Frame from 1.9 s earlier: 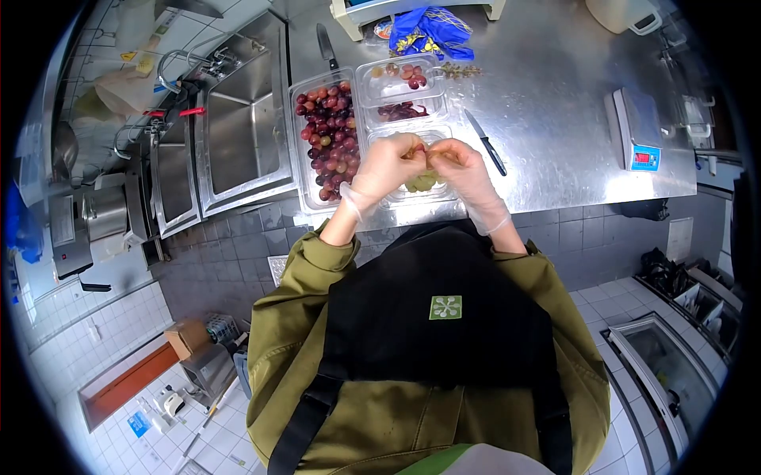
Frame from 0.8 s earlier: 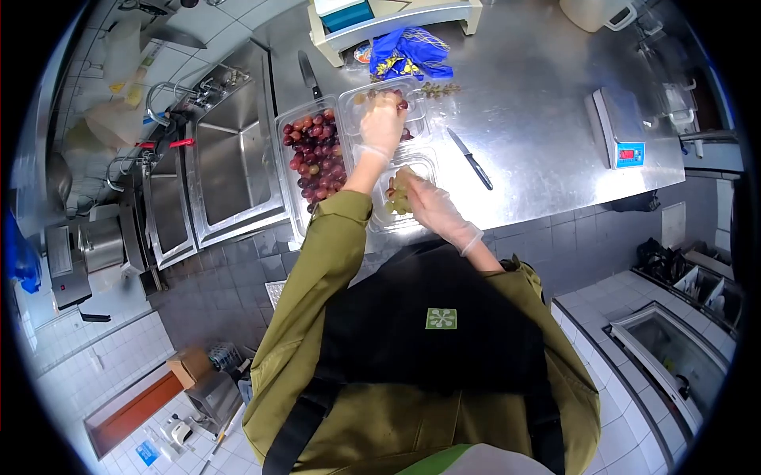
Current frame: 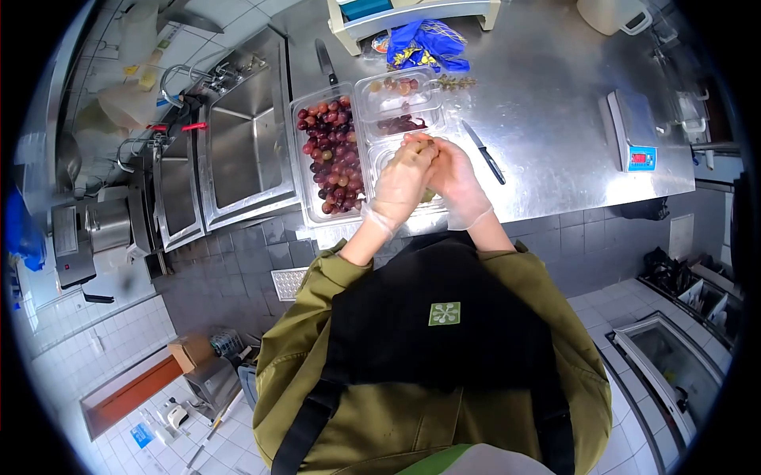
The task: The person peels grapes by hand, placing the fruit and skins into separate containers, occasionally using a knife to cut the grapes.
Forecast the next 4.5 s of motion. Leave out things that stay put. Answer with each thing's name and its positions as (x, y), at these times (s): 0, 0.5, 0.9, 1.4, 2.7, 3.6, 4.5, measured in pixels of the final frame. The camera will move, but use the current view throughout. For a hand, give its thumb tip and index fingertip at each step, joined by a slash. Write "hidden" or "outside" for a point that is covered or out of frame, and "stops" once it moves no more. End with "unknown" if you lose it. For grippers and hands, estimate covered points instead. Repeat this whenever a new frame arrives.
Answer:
grape: (428, 147) (431, 160) (433, 160) (429, 174) (432, 175) (423, 165) (418, 172)
left hand: (431, 165)/(431, 156) (432, 177)/(433, 166) (433, 176)/(432, 171) (418, 167)/(420, 164) (430, 176)/(429, 167) (405, 155)/(412, 161) (410, 170)/(413, 170)
right hand: (433, 138)/(414, 135) (437, 150)/(416, 148) (438, 156)/(419, 151) (436, 158)/(422, 154) (433, 162)/(421, 163) (420, 172)/(417, 169) (417, 185)/(411, 177)

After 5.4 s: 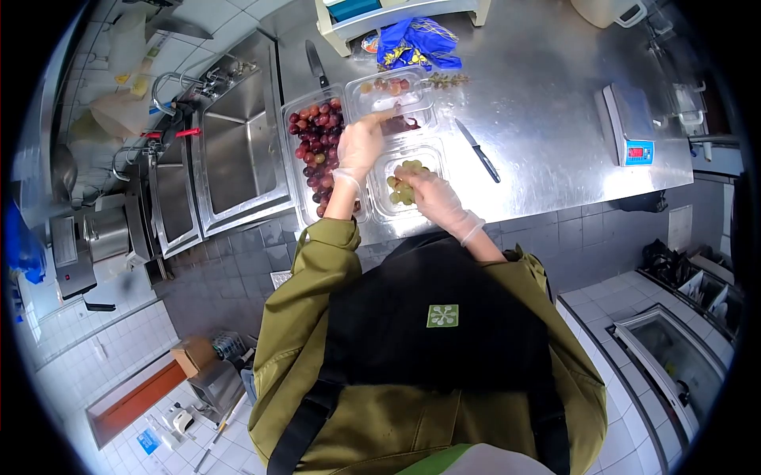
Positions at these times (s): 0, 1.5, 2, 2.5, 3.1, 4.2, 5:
grape: hidden (425, 156) (408, 162) (409, 172) (413, 175) hidden hidden
grape: hidden hidden hidden hidden hidden (387, 109) (424, 166)
left hand: (378, 126)/(386, 117) (422, 166)/(424, 152) (403, 159)/(405, 156) (400, 165)/(408, 170) (379, 119)/(374, 120) (385, 115)/(384, 110) (421, 165)/(423, 161)
right hand: (409, 185)/(400, 174) (429, 149)/(413, 150) (407, 165)/(400, 170) (410, 173)/(407, 177) (410, 175)/(407, 176) (444, 147)/(423, 142) (427, 158)/(419, 158)

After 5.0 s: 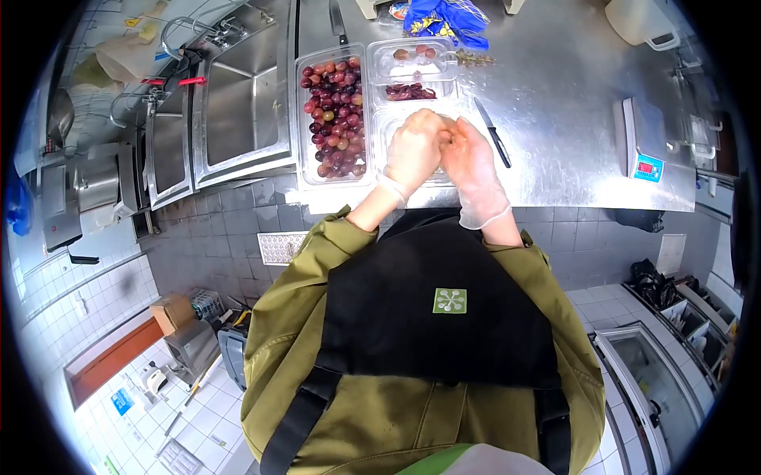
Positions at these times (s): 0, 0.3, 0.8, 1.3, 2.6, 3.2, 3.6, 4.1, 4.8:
left hand: (441, 133)/(443, 129) (424, 123)/(422, 121) (424, 130)/(426, 127) (400, 94)/(394, 92) (404, 94)/(397, 94) (403, 56)/(394, 54) (403, 64)/(403, 58) (437, 63)/(429, 58) (472, 128)/(475, 118)
right hand: (445, 128)/(437, 128) (451, 125)/(435, 122) (436, 141)/(432, 136) (453, 130)/(435, 122) (497, 116)/(457, 104) (506, 124)/(470, 107) (481, 117)/(456, 106) (472, 117)/(454, 113) (481, 106)/(452, 95)

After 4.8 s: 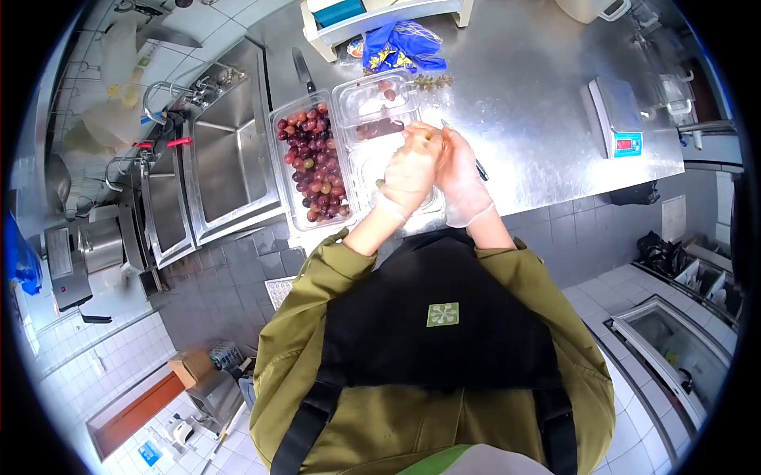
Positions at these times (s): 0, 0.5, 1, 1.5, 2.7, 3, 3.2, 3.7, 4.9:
grape: (432, 138) (427, 142) (421, 146) (415, 150) (402, 157) (411, 157) (414, 159) (417, 158) (411, 168)
left hand: (436, 153)/(437, 143) (423, 169)/(423, 164) (414, 164)/(416, 158) (408, 165)/(404, 150) (389, 153)/(396, 154) (375, 150)/(387, 150) (370, 131)/(360, 130) (407, 160)/(412, 151) (385, 165)/(396, 156)
right hand: (443, 129)/(413, 125) (422, 147)/(400, 143) (420, 134)/(396, 135) (417, 134)/(388, 127) (405, 160)/(396, 152) (412, 162)/(400, 155) (415, 161)/(404, 154) (415, 162)/(409, 156) (416, 175)/(408, 166)

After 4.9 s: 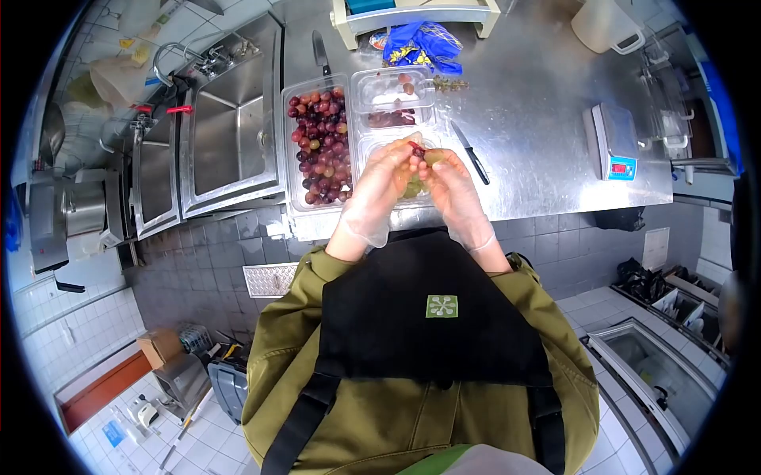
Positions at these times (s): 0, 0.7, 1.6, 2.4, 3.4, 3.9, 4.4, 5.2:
grape: (408, 88) (408, 88) hidden (440, 169) hidden hidden hidden hidden
grape: (403, 78) (403, 78) (403, 78) (403, 78) (403, 78) (415, 112) (426, 151) (410, 161)
dark red grape skin: (417, 151) (398, 114) hidden hidden hidden hidden hidden hidden
left hand: (408, 149)/(419, 142) (387, 122)/(392, 120) (412, 90)/(411, 85) (434, 175)/(437, 165) (398, 104)/(391, 103) (411, 80)/(410, 75) (426, 168)/(433, 156) (408, 159)/(405, 154)
right hand: (435, 163)/(427, 154) (449, 167)/(443, 155) (439, 178)/(433, 166) (444, 153)/(427, 150) (405, 175)/(392, 156) (403, 180)/(400, 157) (439, 144)/(411, 140) (418, 152)/(402, 150)

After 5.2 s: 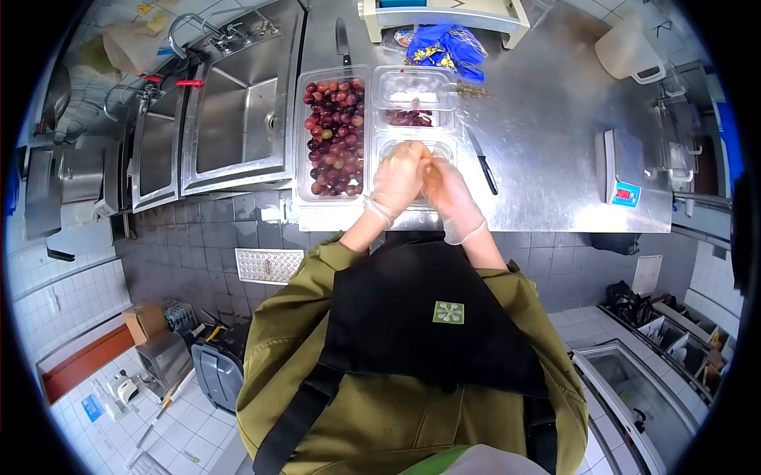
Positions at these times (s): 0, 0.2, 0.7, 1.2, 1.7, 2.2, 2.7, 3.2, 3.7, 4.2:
small black-handled knife: (482, 159) (482, 159) (482, 159) (478, 154) (492, 145) (390, 152) (386, 157) (406, 150) (398, 165) (392, 166)
red grape: hidden hidden hidden hidden (353, 153) (371, 146) (373, 145) (378, 149) stops
left hand: (426, 162)/(423, 157) (419, 127)/(408, 126) (346, 122)/(344, 110) (345, 123)/(343, 109) (339, 150)/(351, 139) (355, 146)/(379, 127) (354, 145)/(380, 127) (361, 146)/(383, 133) stops
right hand: (435, 155)/(418, 151) (425, 162)/(416, 152) (418, 172)/(408, 158) (479, 169)/(488, 158) (486, 163)/(491, 156) (408, 184)/(403, 145) (408, 188)/(399, 152) (420, 186)/(414, 152) (413, 190)/(411, 168) (406, 187)/(402, 162)

